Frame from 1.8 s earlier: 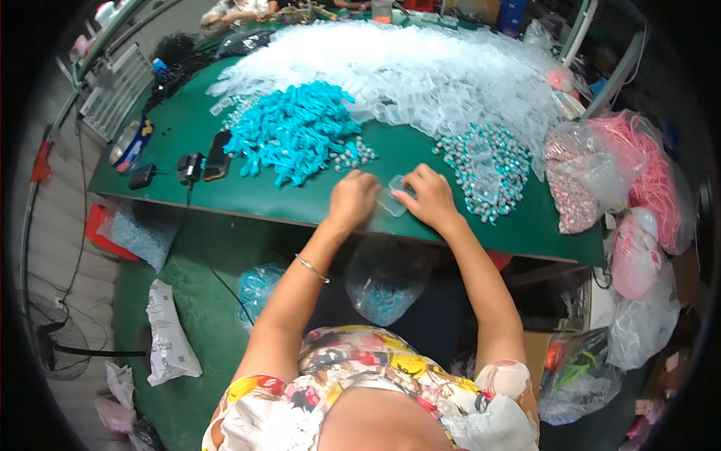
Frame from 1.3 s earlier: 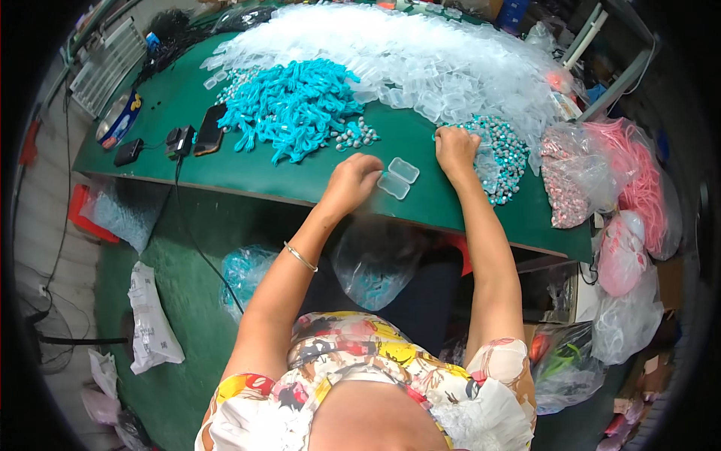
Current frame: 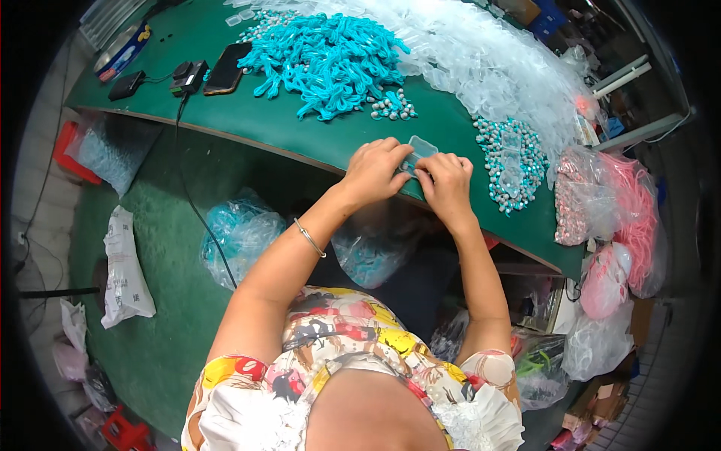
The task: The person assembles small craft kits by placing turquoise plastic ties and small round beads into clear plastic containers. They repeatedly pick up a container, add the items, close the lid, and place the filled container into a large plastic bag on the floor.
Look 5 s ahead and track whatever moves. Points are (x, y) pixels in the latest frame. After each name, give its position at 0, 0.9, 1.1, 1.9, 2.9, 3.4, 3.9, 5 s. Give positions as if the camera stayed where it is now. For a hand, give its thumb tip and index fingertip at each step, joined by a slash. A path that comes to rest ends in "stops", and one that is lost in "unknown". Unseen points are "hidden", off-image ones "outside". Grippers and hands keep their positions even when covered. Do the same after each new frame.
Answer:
small clear hinged plastic case: (418, 156) (419, 159) (416, 158) (417, 167) (410, 171) (413, 176) (430, 170) hidden
small clear hinged plastic case: (510, 177) (510, 177) (510, 177) (510, 177) (510, 177) (510, 177) (510, 177) (475, 169)
coiled turquoise cord: hidden (422, 156) (413, 161) (415, 169) (410, 169) (413, 175) hidden hidden
left hand: (406, 175)/(411, 149) (408, 177)/(408, 152) (406, 176)/(407, 150) (410, 174)/(410, 152) (404, 169)/(401, 163) (405, 179)/(405, 169) (430, 177)/(427, 162) (372, 117)/(373, 109)
right hand: (419, 170)/(419, 167) (436, 164)/(436, 154) (426, 170)/(428, 160) (425, 177)/(430, 163) (415, 176)/(415, 165) (418, 177)/(418, 167) (436, 175)/(436, 164) (463, 172)/(475, 154)

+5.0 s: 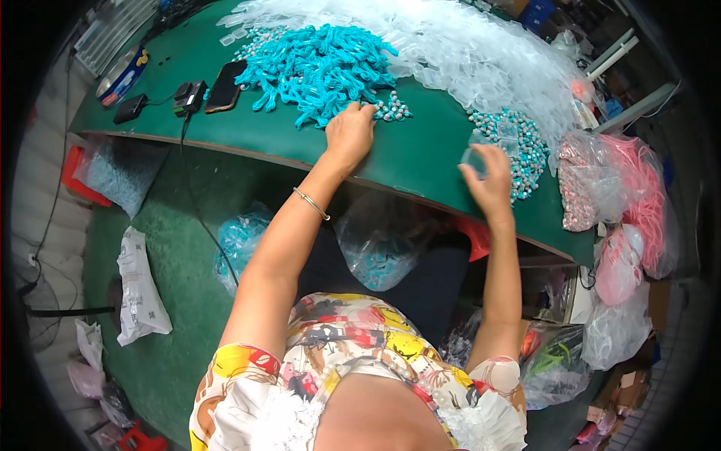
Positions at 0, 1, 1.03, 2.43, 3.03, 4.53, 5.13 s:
small clear hinged plastic case: (474, 162) (439, 169) (439, 168) (435, 180) (438, 175) (438, 169) (434, 166)
coiled turquoise cord: hidden hidden hidden hidden (410, 125) hidden (449, 130)
pile of turquoise cords: (318, 71) (318, 71) (318, 71) (318, 71) (318, 71) (317, 77) (328, 82)
left hand: (371, 121)/(370, 113) (423, 167)/(422, 161) (429, 171)/(428, 165) (432, 191)/(429, 167) stops
right hand: (464, 167)/(474, 148) (483, 172)/(483, 167) (480, 171)/(479, 165) (367, 113)/(372, 91) (408, 132)/(408, 122) (391, 91)/(390, 81) (453, 122)/(451, 115)

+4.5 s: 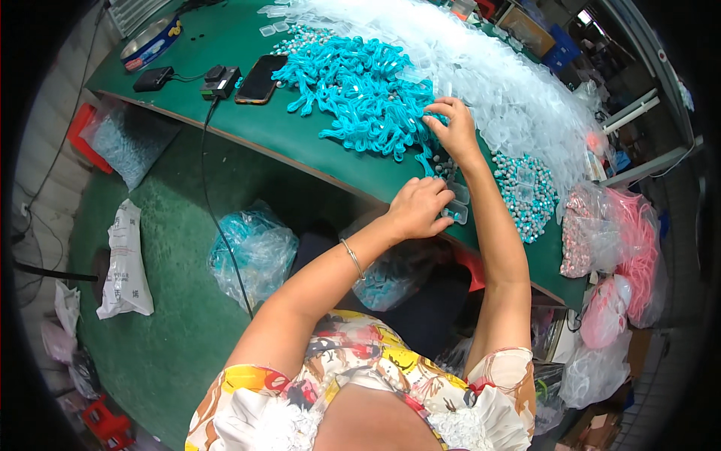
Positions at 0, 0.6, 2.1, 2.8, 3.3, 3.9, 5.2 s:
coiled turquoise cord: hidden (474, 169) (450, 206) (454, 207) (455, 209) hidden hidden
left hand: (447, 221)/(449, 199) (445, 219)/(448, 197) (445, 221)/(447, 198) (445, 219)/(450, 199) (447, 216)/(455, 195) (447, 209)/(444, 198) (447, 200)/(445, 192)
right hand: (424, 120)/(426, 109) (479, 161)/(478, 154) (462, 206)/(464, 199) (464, 199)/(468, 189) (461, 222)/(467, 207) (451, 211)/(451, 199) (483, 206)/(483, 204)

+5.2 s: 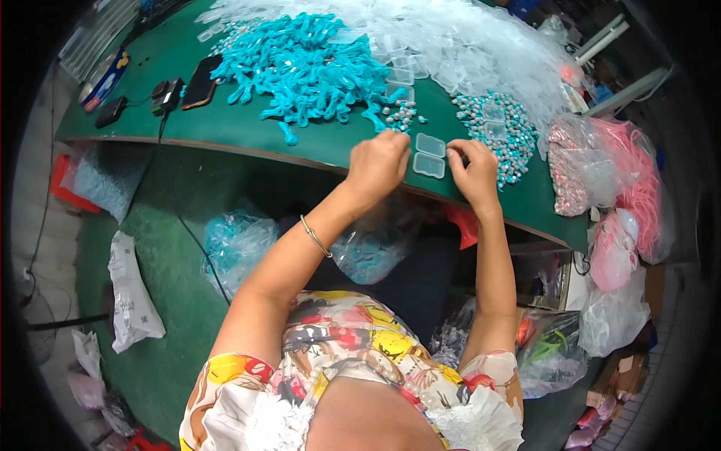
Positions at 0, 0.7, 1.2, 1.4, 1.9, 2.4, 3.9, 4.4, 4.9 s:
small clear hinged plastic case: (429, 156) (429, 156) (430, 155) (428, 152) (429, 166) (425, 157) (428, 168) (430, 169) (411, 219)
coiled turquoise cord: hidden hidden hidden hidden hidden (424, 141) (426, 168) (428, 168) (412, 219)
left hand: (407, 152)/(404, 144) (407, 140)/(409, 135) (420, 164)/(422, 158) (420, 167)/(421, 155) (420, 176)/(419, 153) (418, 180)/(417, 155) (418, 183)/(423, 152) (419, 176)/(422, 154) (404, 224)/(401, 213)
right hand: (451, 152)/(451, 149) (465, 121)/(468, 119) (436, 167)/(435, 159) (433, 165)/(432, 161) (391, 125)/(397, 122) (437, 151)/(437, 141) (443, 170)/(443, 156) (437, 178)/(439, 161) (411, 225)/(415, 214)

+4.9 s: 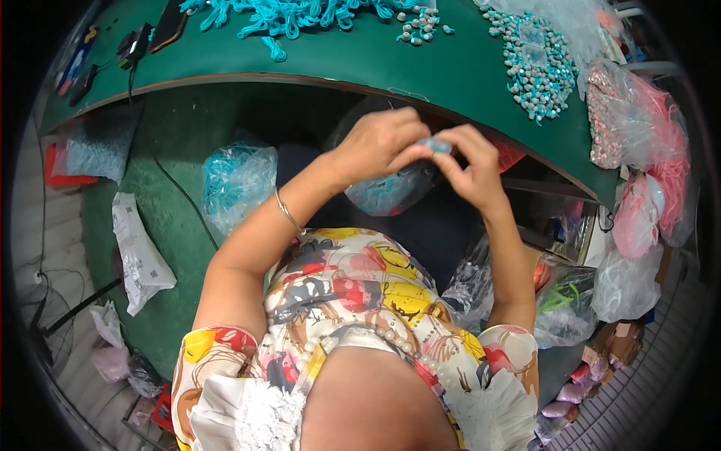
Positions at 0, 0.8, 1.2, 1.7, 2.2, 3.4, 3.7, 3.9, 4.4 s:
small clear hinged plastic case: (435, 145) hidden hidden hidden (380, 177) (351, 178) stops
grey and turquoise beads: hidden hidden hidden hidden (382, 176) (354, 177) stops
large clear plastic bag of filled cases: (385, 180) (377, 184) (376, 196) (378, 188) (379, 172) (378, 176) (377, 176) (376, 175) (382, 177)
left hand: (425, 151)/(422, 138) (361, 196)/(364, 191) (376, 182)/(374, 179) (387, 171)/(381, 173) (379, 167)/(385, 171) (347, 169)/(354, 166) (348, 172)/(354, 170) stops
right hand: (434, 153)/(439, 140) (395, 175)/(394, 165) (385, 179)/(389, 167) (381, 170)/(383, 165) (387, 172)/(383, 171) (370, 195)/(361, 183) (373, 177)/(371, 161) (366, 199)/(362, 190) (356, 217)/(354, 214)

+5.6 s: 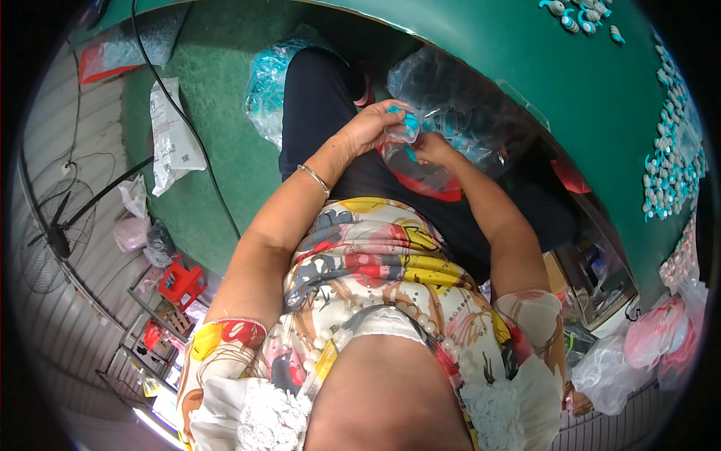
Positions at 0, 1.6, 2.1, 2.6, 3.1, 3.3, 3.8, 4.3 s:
coiled turquoise cord: (410, 152) (636, 109) stops
right hand: (416, 154)/(410, 151) (415, 132)/(411, 128) (409, 135)/(409, 128) (454, 137)/(450, 129) (420, 154)/(416, 145) (409, 148)/(399, 139) (417, 154)/(416, 154) (416, 160)/(415, 160)

